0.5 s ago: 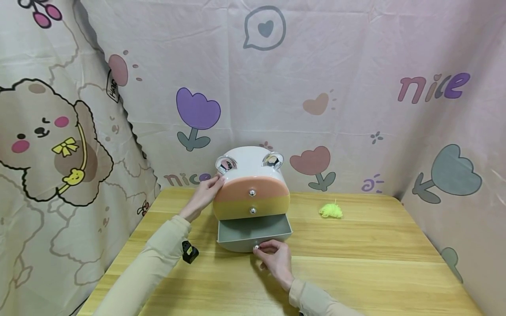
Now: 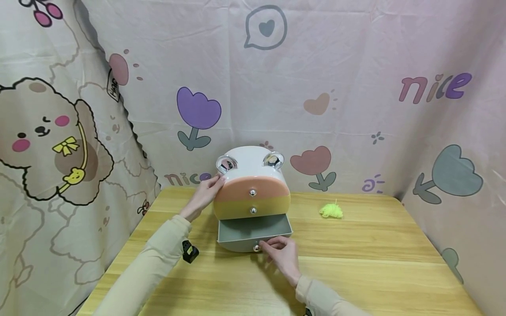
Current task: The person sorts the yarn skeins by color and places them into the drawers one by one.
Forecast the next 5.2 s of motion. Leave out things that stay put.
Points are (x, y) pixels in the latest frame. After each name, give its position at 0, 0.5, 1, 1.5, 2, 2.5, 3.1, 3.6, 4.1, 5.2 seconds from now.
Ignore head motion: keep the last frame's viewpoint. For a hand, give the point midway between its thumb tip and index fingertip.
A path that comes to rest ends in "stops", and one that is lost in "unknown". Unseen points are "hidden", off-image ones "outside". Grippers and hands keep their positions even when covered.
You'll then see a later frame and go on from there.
yellow-green yarn skein: (332, 211) (332, 211) (332, 211) (332, 211) (332, 210) (331, 210) (326, 212) (324, 212) (324, 212) (308, 200)
right hand: (257, 247) (276, 230) (301, 213) (324, 208) (333, 211) (333, 212) (330, 214) (325, 217) (324, 216) (311, 205)

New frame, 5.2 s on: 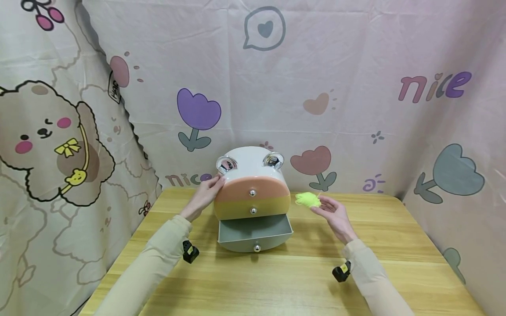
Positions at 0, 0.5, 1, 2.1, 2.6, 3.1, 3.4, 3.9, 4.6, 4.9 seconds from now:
yellow-green yarn skein: (308, 200) (293, 206) (282, 210) (264, 228) stops
right hand: (311, 205) (297, 211) (285, 213) (284, 214) (281, 222) (267, 247) (259, 254) (253, 253) stops

